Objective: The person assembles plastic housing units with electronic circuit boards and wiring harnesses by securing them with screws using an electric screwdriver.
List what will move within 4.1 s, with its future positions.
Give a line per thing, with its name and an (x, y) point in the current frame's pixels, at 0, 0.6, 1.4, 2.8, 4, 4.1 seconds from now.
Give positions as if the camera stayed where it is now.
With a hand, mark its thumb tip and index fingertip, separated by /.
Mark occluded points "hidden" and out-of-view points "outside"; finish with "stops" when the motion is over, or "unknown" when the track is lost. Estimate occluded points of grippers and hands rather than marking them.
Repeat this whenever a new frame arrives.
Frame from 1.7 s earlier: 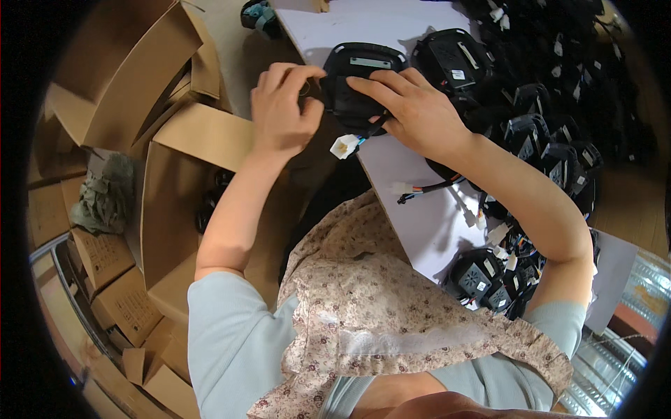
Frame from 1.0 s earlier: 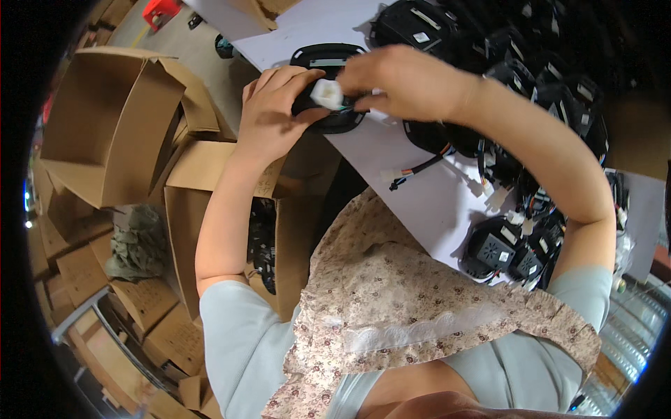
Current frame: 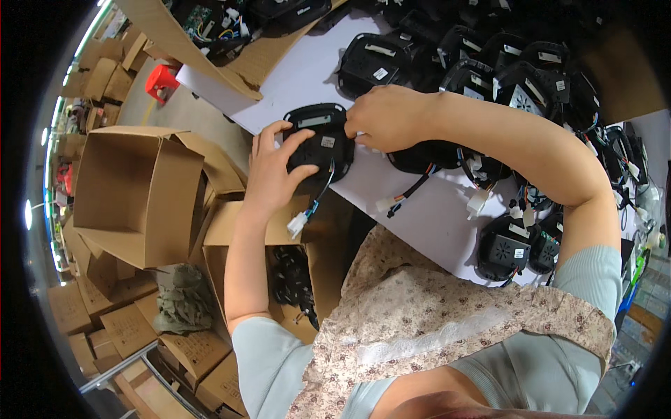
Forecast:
black housing unit with wire harness: (318, 141) (306, 74) stops
black housing with green circuit board: hidden hidden (279, 1) (337, 196) (337, 162) (335, 166)
left hand: (311, 170)/(308, 134) (300, 95)/(300, 66) (267, 4)/(265, 15) (313, 184)/(311, 179) (353, 194)/(346, 190) (350, 192)/(342, 188)
right hand: (366, 139)/(363, 131) (357, 125)/(377, 93) (345, 51)/(341, 35) (336, 66)/(330, 58) (395, 19)/outside (392, 38)/outside

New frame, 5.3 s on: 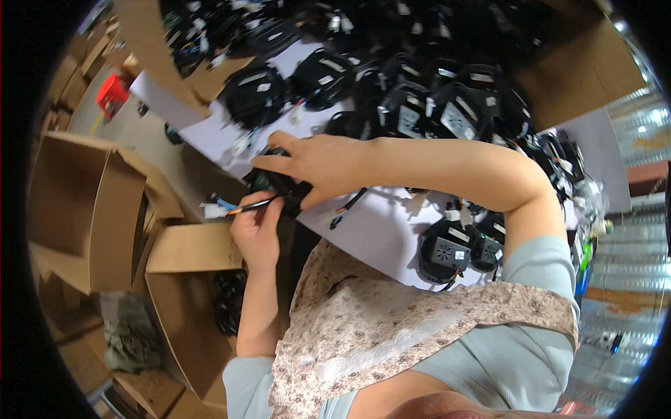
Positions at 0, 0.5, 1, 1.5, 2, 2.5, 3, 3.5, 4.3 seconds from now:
black housing with green circuit board: (281, 178) (280, 181) (279, 182) (283, 183) (288, 184) (290, 189) (295, 192) (294, 196) (287, 168)
black plastic cover with white label: (290, 176) (295, 176) (291, 179) (295, 180) (298, 186) (303, 189) (302, 193) (299, 197) (282, 169)
left hand: (278, 199)/(272, 195) (282, 203)/(278, 199) (282, 205)/(276, 202) (285, 206)/(278, 205) (296, 207)/(287, 205) (286, 214)/(259, 205) (291, 208)/(269, 195) (309, 228)/(265, 211) (287, 200)/(258, 174)
right hand: (310, 203)/(259, 163) (318, 202)/(264, 156) (308, 206)/(263, 157) (313, 207)/(265, 164) (321, 212)/(263, 175) (331, 202)/(274, 183) (327, 204)/(283, 184) (326, 221)/(294, 203) (310, 192)/(287, 166)

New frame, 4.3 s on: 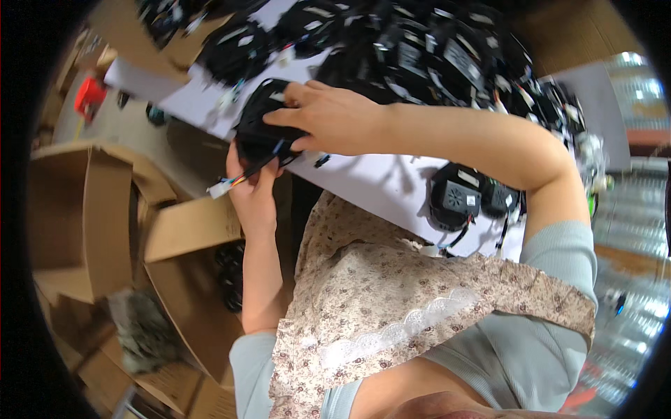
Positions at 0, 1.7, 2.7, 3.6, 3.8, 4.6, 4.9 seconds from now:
black housing with green circuit board: (270, 124) (257, 121) stops
black plastic cover with white label: (266, 128) (239, 115) (239, 115) (239, 115) (239, 115) hidden hidden
left hand: (275, 159)/(241, 137) (256, 162)/(249, 154) (355, 166)/(353, 150) (277, 211)/(252, 197) (282, 215)/(273, 214) (520, 377)/(523, 362) (513, 383)/(523, 380)
right hand: (299, 145)/(270, 121) outside (423, 260)/(421, 253) (373, 281)/(367, 273) (377, 283)/(371, 273) (421, 306)/(420, 292) (442, 303)/(438, 289)

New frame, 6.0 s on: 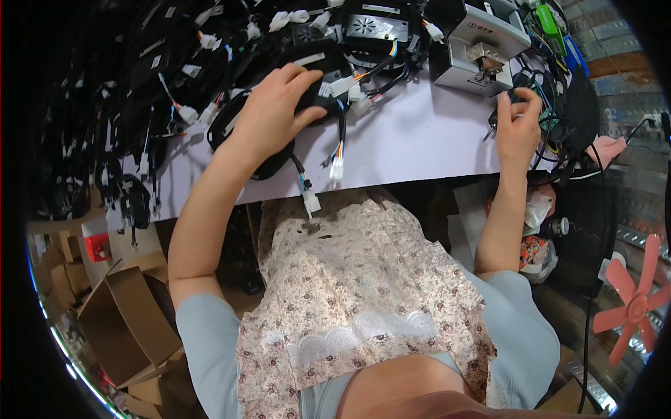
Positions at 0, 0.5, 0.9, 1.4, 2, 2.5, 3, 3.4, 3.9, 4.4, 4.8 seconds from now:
black housing unit with blue-wired harness: (315, 82) (347, 127) stops
black electric screwdriver: (508, 105) (515, 98) (502, 131) (438, 118) (437, 121) (562, 144) (532, 63) (537, 70) (479, 87) (469, 85) (441, 76)
left hand: (320, 110)/(318, 73) (349, 168)/(354, 129) (350, 169)/(349, 131) (346, 164)/(343, 124) (346, 159)/(348, 119) (345, 158)/(343, 122) (346, 157)/(343, 121) (349, 155)/(344, 120) stops
right hand: (497, 97)/(506, 90) (499, 115)/(531, 98) (479, 149)/(472, 131) (399, 163)/(403, 143) (401, 164)/(400, 148) (602, 154)/(601, 111) (543, 24)/(551, 13) (542, 22)/(549, 19) (421, 61)/(439, 39) (408, 65)/(423, 43) (367, 90)/(373, 72)

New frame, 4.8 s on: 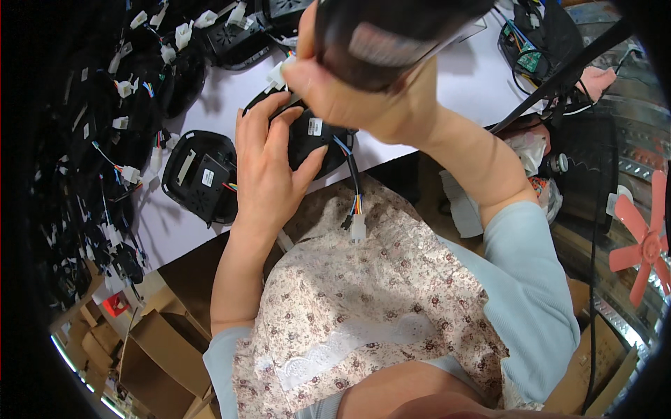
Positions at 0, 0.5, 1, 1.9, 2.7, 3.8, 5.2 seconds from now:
black housing unit with blue-wired harness: (301, 126) (303, 123) (305, 126) (299, 133) (230, 159) hidden hidden
black housing unit with red-wired harness: (201, 176) (201, 176) (201, 176) (201, 176) hidden (206, 171) (236, 169)
black electric screwdriver: (383, 37) (567, 18) outside (308, 64) (590, 40) (541, 13) (245, 86)
left hand: (315, 151)/(296, 114) (314, 149)/(298, 112) (297, 171)/(263, 130) (301, 161)/(275, 130) (251, 210)/(201, 180) (218, 196)/(182, 175) (260, 184)/(223, 166)

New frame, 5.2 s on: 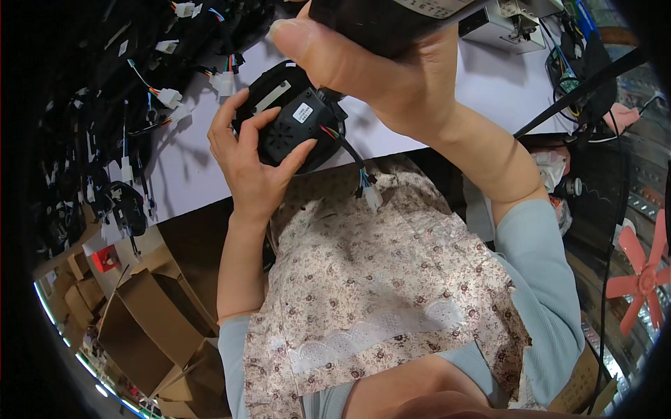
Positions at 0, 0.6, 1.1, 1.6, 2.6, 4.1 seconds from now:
black housing unit with red-wired harness: (290, 118) (291, 117) (290, 122) (294, 119) (331, 105) (333, 113)
black electric screwdriver: (383, 21) (371, 15) (314, 20) (316, 14) (601, 56) (304, 66)
left hand: (310, 142)/(273, 114) (311, 143)/(277, 115) (309, 141)/(275, 114) (310, 136)/(278, 110) (324, 139)/(303, 102) (334, 141)/(309, 109)
right hand: (284, 53)/(293, 4) (280, 66)/(283, 23) (249, 74)/(245, 21) (255, 86)/(260, 62) (610, 31)/(610, 26) (244, 136)/(232, 112)

